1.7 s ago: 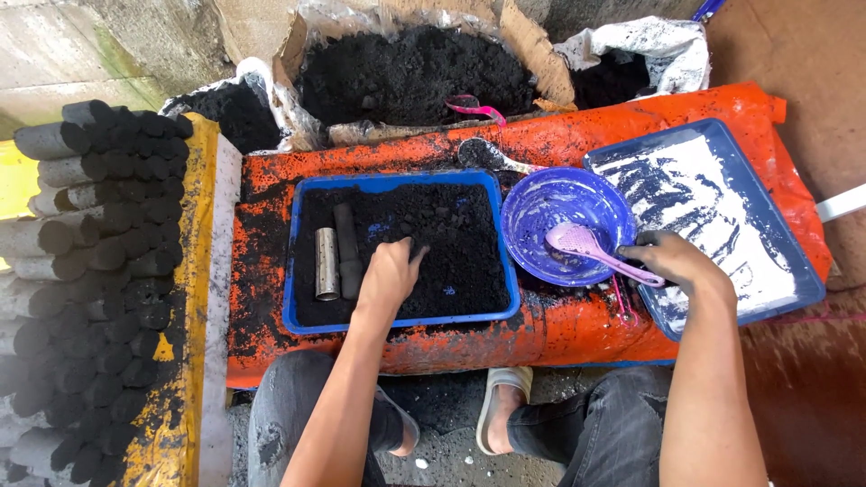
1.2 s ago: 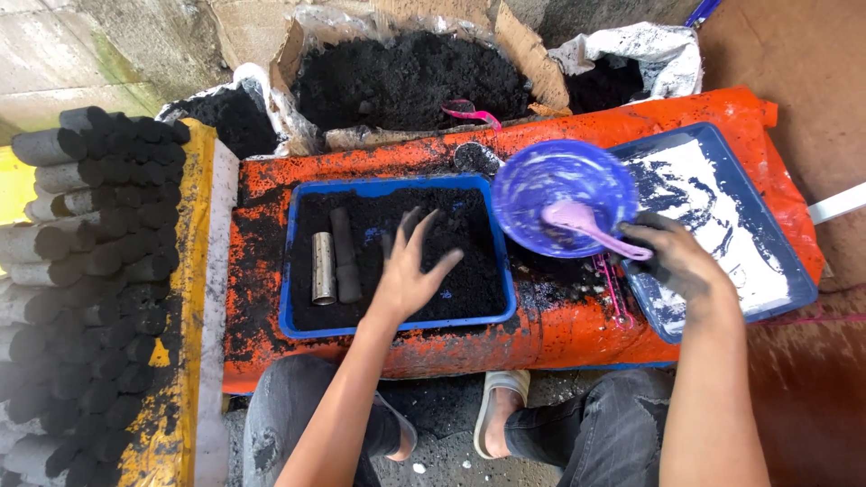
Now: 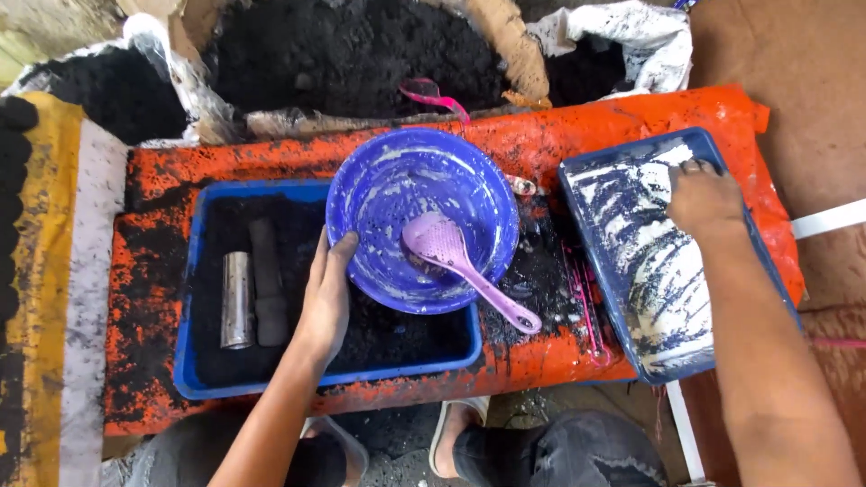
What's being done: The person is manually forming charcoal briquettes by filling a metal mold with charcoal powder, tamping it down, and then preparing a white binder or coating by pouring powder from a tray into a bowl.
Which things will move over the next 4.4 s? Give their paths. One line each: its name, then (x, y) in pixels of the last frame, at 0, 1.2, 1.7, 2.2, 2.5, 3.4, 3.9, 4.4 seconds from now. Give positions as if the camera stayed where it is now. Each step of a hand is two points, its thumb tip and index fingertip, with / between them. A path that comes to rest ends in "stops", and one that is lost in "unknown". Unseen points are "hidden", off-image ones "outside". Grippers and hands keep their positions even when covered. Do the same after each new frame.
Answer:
round purple plastic bowl with pink scoop: (422, 221) (413, 254) (422, 252) (420, 256) (419, 253) (406, 251) (411, 256) (413, 256)
dark blue tray with white powder: (673, 253) (681, 257) (681, 257) (681, 257) (681, 257) (727, 205) (714, 212) (720, 204)
left hand: (352, 235)/(344, 208) (343, 279)/(318, 253) (353, 270)/(325, 248) (353, 282)/(339, 248) (350, 276)/(333, 245) (328, 273)/(339, 238) (336, 274)/(343, 236) (337, 273)/(340, 241)
right hand: (681, 197)/(674, 175) (755, 331)/(742, 304) (712, 316)/(697, 277) (724, 317)/(731, 294) (777, 309)/outside (838, 299)/(852, 289) (827, 295)/(831, 283) (843, 285)/(849, 281)

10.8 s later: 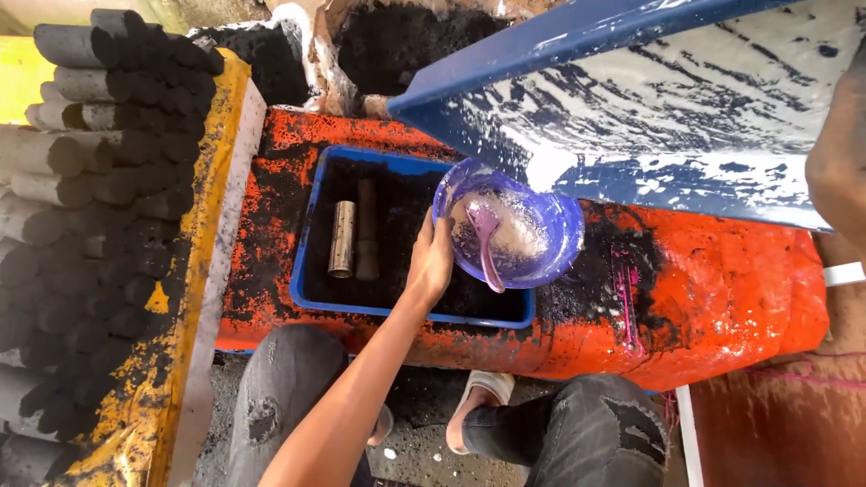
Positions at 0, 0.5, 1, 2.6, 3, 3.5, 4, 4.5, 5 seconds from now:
round purple plastic bowl with pink scoop: (509, 226) (508, 222) (508, 228) (487, 197) stops
dark blue tray with white powder: (656, 108) (660, 120) (623, 153) (770, 292) (708, 285) (717, 276) stops
left hand: (442, 215)/(434, 206) (439, 208)/(431, 202) (438, 214)/(428, 202) (437, 207)/(418, 187) (418, 210)/(430, 208) (431, 209)/(414, 193) (441, 209)/(425, 192) (428, 213)/(412, 197) (415, 209)/(423, 207)
right hand: (838, 106)/outside (833, 130)/(854, 136) (780, 137)/(771, 131) (841, 360)/(856, 356) (787, 346)/(830, 365) (597, 240)/(634, 215) (605, 242)/(614, 214) (609, 223)/(627, 228) (699, 286)/(707, 276)

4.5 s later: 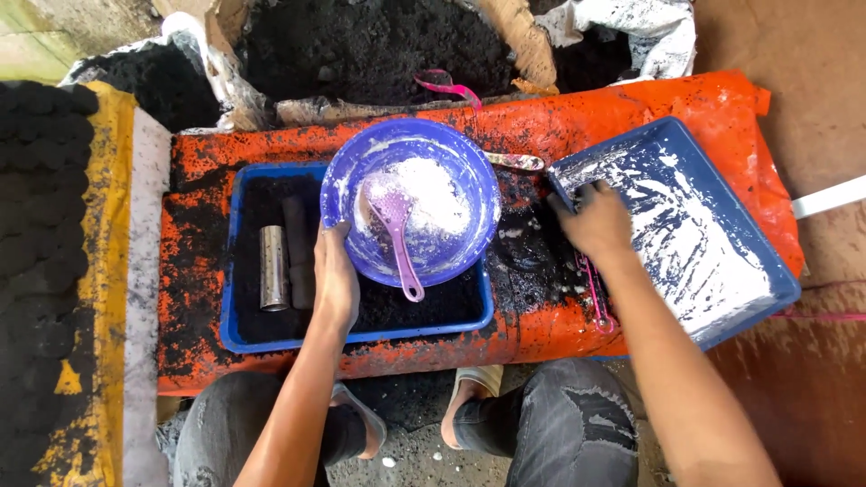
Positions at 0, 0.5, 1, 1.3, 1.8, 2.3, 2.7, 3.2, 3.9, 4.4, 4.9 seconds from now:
round purple plastic bowl with pink scoop: (410, 202) (410, 203) (399, 209) (395, 204) (399, 207) (403, 210) (407, 210) (412, 219) (409, 224) (405, 221) (412, 220)
dark blue tray with white powder: (673, 237) (672, 235) (671, 240) (673, 237) (674, 251) (665, 216) (665, 211) (668, 208) (656, 206) stops
left hand: (343, 229)/(331, 211) (325, 228)/(347, 219) (312, 225)/(330, 199) (308, 228)/(332, 206) (312, 233)/(336, 211) (316, 234)/(344, 218) (321, 236)/(345, 222) (350, 226)/(337, 203) (329, 240)/(347, 230) (322, 234)/(349, 227) (331, 231)/(352, 226)
right hand: (555, 197)/(578, 197) (660, 246)/(669, 233) (699, 266)/(714, 252) (705, 305)/(721, 301) (662, 371)/(658, 324) (652, 335)/(616, 301) (640, 326)/(613, 288) (606, 327)/(616, 272) (719, 310)/(695, 241) (733, 308)/(698, 268) (686, 269)/(682, 233)

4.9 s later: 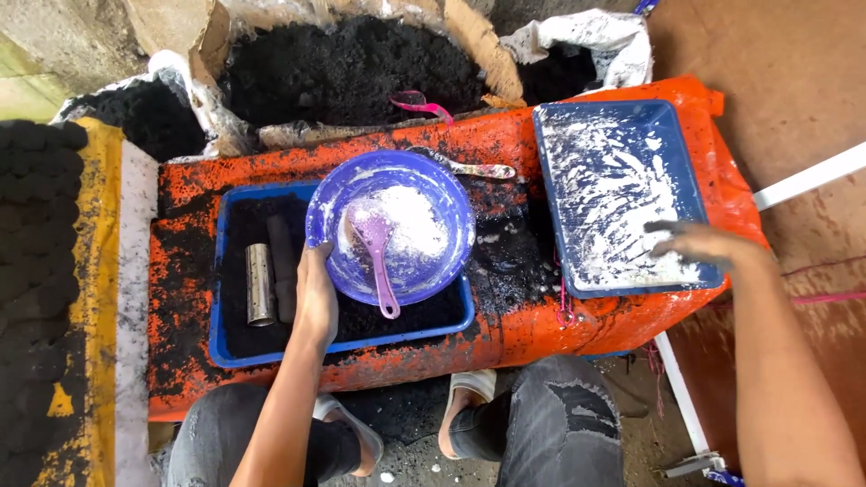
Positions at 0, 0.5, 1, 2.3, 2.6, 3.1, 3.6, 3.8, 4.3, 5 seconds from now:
dark blue tray with white powder: (625, 198) (625, 198) (625, 198) (625, 198) (625, 198) (625, 198) (625, 198) (625, 198) (602, 212) (585, 218)
left hand: (312, 241)/(334, 237) (317, 241)/(336, 234) (316, 244)/(338, 232) (331, 245)/(326, 227) (335, 243)/(330, 225) (333, 243)/(329, 225) (326, 242)/(322, 226) (317, 240)/(331, 231) (318, 240)/(314, 223) (316, 241)/(314, 223)
right hand: (653, 261)/(648, 228) (656, 252)/(632, 232) (683, 270)/(677, 254) (641, 249)/(641, 260) (635, 250)/(634, 254) (624, 260)/(632, 257) (594, 288)/(592, 278) (644, 269)/(634, 244) (633, 291)/(643, 286) (534, 305)/(572, 288)

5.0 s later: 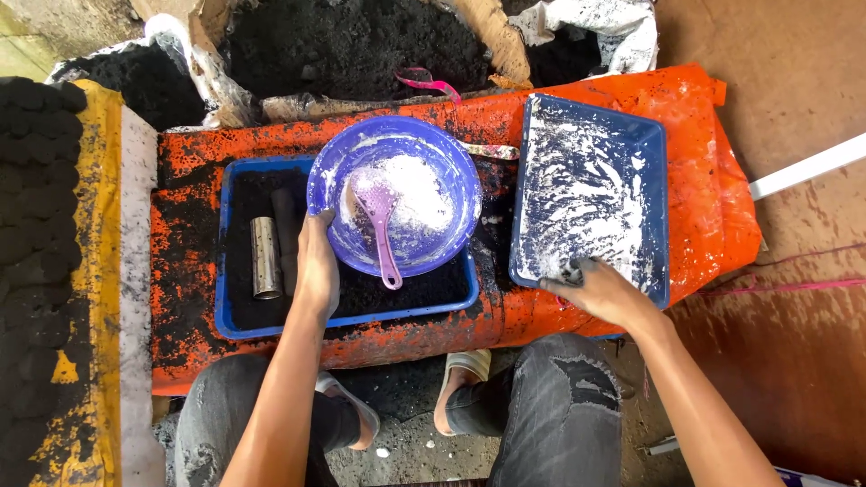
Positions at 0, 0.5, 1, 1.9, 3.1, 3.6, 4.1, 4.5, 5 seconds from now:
right hand: (539, 284)/(575, 269) (542, 234)/(531, 204) (543, 274)/(517, 259) (604, 272)/(601, 251) (574, 264)/(591, 234) (609, 266)/(606, 246) (623, 295)/(622, 287) (577, 291)/(572, 283) (537, 286)/(532, 277)

